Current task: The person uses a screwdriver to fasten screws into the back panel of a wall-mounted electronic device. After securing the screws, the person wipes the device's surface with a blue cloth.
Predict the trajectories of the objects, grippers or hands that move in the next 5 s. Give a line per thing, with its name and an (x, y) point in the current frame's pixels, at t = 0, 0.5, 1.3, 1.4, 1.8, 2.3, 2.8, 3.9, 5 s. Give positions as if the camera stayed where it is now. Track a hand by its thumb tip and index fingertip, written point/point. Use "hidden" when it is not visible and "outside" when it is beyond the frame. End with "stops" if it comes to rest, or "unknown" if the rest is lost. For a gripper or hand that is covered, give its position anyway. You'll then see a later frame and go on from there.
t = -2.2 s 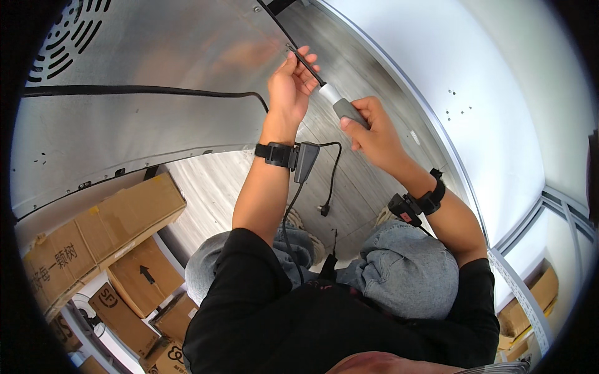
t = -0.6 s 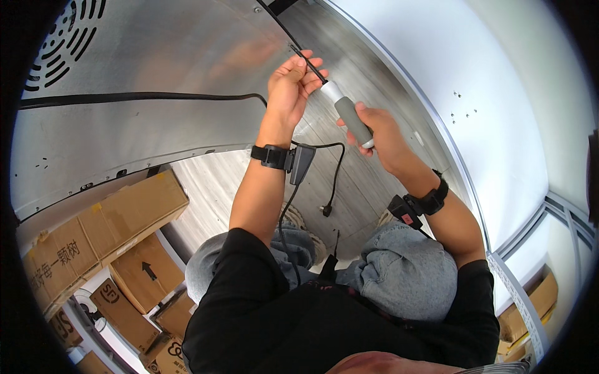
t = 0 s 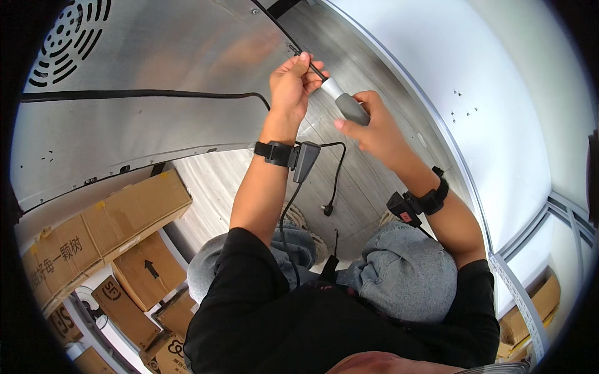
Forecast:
gray-handled screwdriver: (333, 90) (334, 89) (455, 144) (465, 153) (468, 153) (444, 145) (412, 134) (345, 119) (347, 114)
small metal screw: (456, 91) (456, 91) (456, 91) (456, 91) (450, 90) (426, 91) (370, 94) (320, 86) (320, 84)
left hand: (301, 53)/(313, 58) (297, 60)/(308, 57) (437, 104)/(438, 101) (440, 102)/(441, 94) (446, 93)/(445, 87) (417, 86)/(420, 90) (365, 90)/(369, 92) (316, 87)/(318, 86) (324, 86)/(324, 85)
right hand: (345, 104)/(349, 106) (359, 97)/(339, 117) (455, 165)/(458, 155) (462, 173)/(466, 166) (465, 171)/(469, 166) (446, 166)/(452, 155) (420, 155)/(425, 139) (350, 138)/(357, 128) (360, 128)/(366, 121)

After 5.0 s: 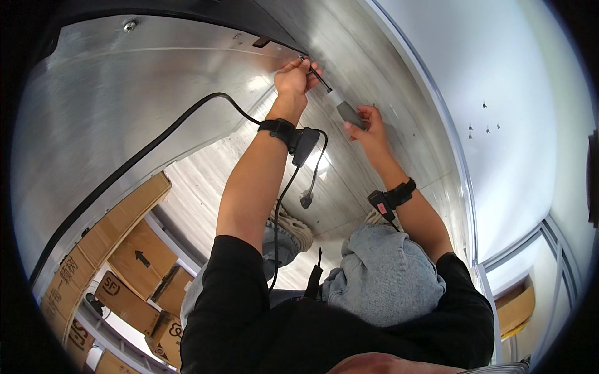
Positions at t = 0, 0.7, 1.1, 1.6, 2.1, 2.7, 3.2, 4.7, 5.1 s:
gray-handled screwdriver: (335, 98) (336, 94) (336, 93) (336, 93) (332, 93) (343, 106) (422, 144) (409, 134) (313, 150)
small metal screw: (484, 105) (484, 105) (484, 105) (484, 105) (484, 105) (484, 105) (484, 105) (342, 92) (241, 145)
left hand: (307, 60)/(308, 59) (309, 66)/(304, 61) (313, 67)/(300, 61) (316, 68)/(300, 61) (312, 68)/(296, 60) (316, 71)/(299, 62) (411, 92)/(417, 88) (330, 86)/(340, 86) (239, 139)/(247, 137)
right hand: (351, 118)/(358, 108) (357, 109)/(356, 113) (361, 106)/(359, 111) (359, 107)/(356, 111) (344, 106)/(343, 113) (364, 116)/(351, 130) (428, 166)/(424, 152) (423, 158)/(429, 136) (345, 163)/(335, 137)

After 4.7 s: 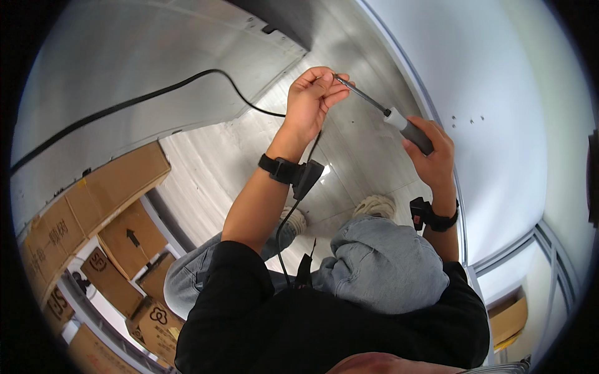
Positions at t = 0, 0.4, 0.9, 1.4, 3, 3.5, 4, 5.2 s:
gray-handled screwdriver: (395, 119) (305, 122) (235, 147) (245, 159) (238, 151) stops
small metal screw: (335, 76) (244, 117) (208, 131) (216, 121) (207, 122) stops
left hand: (325, 73)/(334, 74) (242, 115)/(249, 113) (210, 129)/(216, 127) (217, 121)/(225, 114) (214, 117)/(220, 110) stops
right hand: (408, 141)/(413, 120) (333, 134)/(325, 110) (255, 167)/(252, 142) (252, 179)/(256, 166) (246, 163)/(253, 159) (246, 163)/(250, 163) (249, 160)/(247, 167) (248, 158)/(245, 171)

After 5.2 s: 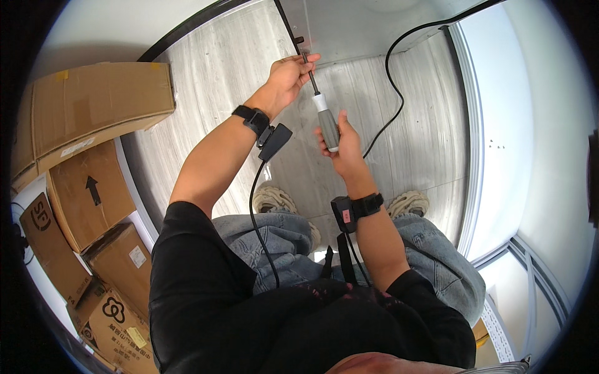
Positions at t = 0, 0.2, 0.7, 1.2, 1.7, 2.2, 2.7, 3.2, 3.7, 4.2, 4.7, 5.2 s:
gray-handled screwdriver: (320, 103) (321, 103) (322, 102) (347, 96) (514, 105) (507, 169) (500, 180) (471, 144) (441, 126) (407, 102) (345, 111) (320, 120)
small metal screw: (491, 140) (491, 140) (491, 140) (491, 140) (491, 140) (491, 140) (489, 136) (452, 97) (398, 90) (353, 86) (311, 83) (307, 77)
left hand: (310, 62)/(311, 55) (310, 62)/(312, 56) (305, 65)/(311, 55) (309, 64)/(318, 56) (444, 84)/(447, 84) (480, 137)/(483, 132) (483, 132)/(482, 131) (441, 88)/(445, 92) (388, 83)/(393, 86) (348, 82)/(352, 83) (308, 81)/(312, 80) (302, 75)/(307, 76)
right hand: (337, 114)/(321, 129) (338, 114)/(324, 126) (333, 115)/(326, 121) (365, 105)/(359, 113) (533, 118)/(530, 128) (511, 180)/(505, 180) (501, 191)/(497, 189) (478, 158)/(476, 153) (454, 136)/(451, 135) (423, 104)/(425, 111) (352, 116)/(355, 123) (323, 129)/(323, 131)

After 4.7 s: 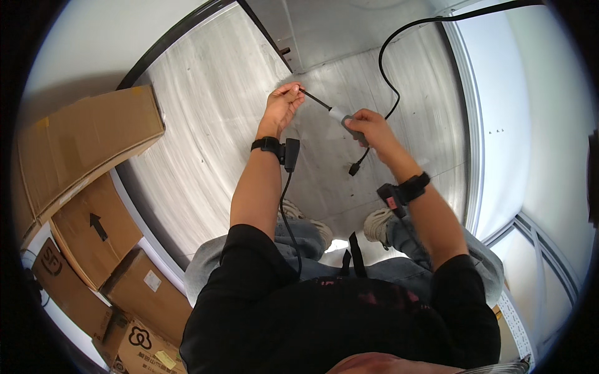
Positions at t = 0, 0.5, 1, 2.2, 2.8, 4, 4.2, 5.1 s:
gray-handled screwdriver: (338, 115) (313, 124) (311, 114) (307, 113) (311, 111) (313, 107) (313, 108) (328, 105)
small metal screw: (299, 88) (294, 80) (293, 71) (295, 75) (293, 71) (293, 70) (293, 70) hidden
left hand: (296, 85)/(300, 83) (289, 79)/(294, 78) (288, 71)/(294, 70) (290, 77)/(293, 73) (298, 81)/(302, 81) (298, 80)/(304, 78) (299, 80)/(303, 78) (302, 84)/(307, 82)
right hand: (345, 119)/(350, 125) (317, 133)/(318, 134) (313, 126)/(316, 129) (323, 125)/(313, 131) (323, 120)/(315, 131) (328, 117)/(317, 126) (323, 117)/(319, 126) (339, 113)/(340, 119)

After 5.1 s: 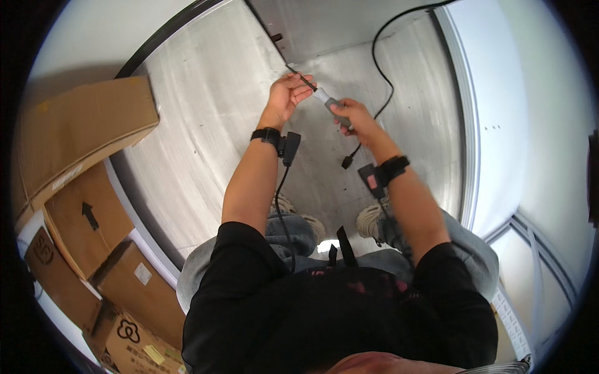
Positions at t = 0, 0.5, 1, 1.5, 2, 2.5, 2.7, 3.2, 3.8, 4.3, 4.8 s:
gray-handled screwdriver: (322, 95) (472, 92) (506, 146) (487, 164) (455, 121) (435, 106) (431, 100) (391, 89) (366, 85) stops
small metal screw: (494, 127) (494, 127) (494, 127) (492, 124) (463, 76) (422, 61) (409, 63) (371, 55) (355, 46) (362, 43) (361, 43)
left hand: (297, 75)/(302, 74) (424, 79)/(427, 76) (478, 116)/(477, 111) (483, 119)/(482, 116) (443, 65)/(446, 71) (402, 56)/(406, 62) (392, 58)/(395, 64) (355, 50)/(359, 55) (342, 47)/(342, 48) stops
right hand: (332, 104)/(334, 110) (492, 102)/(493, 111) (508, 159)/(501, 158) (488, 176)/(483, 170) (461, 137)/(458, 129) (442, 122)/(443, 113) (437, 117)/(442, 107) (397, 106)/(401, 98) (369, 100)/(370, 97) stops

